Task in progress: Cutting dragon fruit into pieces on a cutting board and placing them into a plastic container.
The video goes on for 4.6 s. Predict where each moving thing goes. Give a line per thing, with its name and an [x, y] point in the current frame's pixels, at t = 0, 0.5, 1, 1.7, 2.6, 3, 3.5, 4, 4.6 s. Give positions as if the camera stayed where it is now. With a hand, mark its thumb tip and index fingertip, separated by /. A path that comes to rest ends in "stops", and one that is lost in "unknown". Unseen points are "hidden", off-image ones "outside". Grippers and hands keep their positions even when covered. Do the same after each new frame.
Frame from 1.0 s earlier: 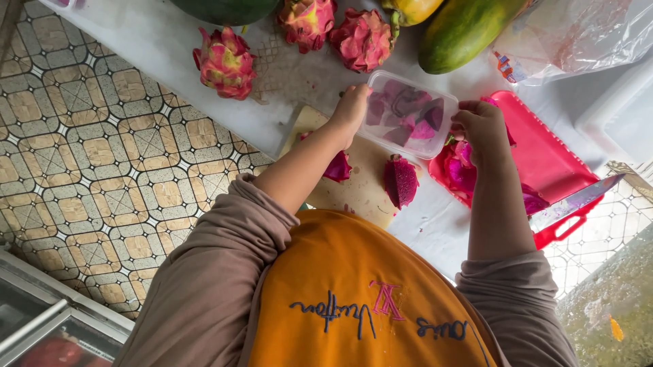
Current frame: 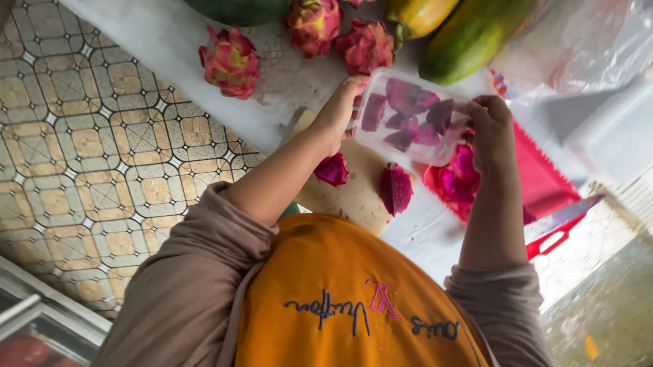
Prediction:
clear lidded plastic container of dragon fruit pieces: [410, 117] [259, 58] outside outside outside outside outside outside outside
left hand: [360, 86]/[367, 82] [158, 49]/[184, 41] outside outside outside outside outside outside outside
right hand: [470, 102]/[468, 102] outside outside outside outside outside outside outside outside

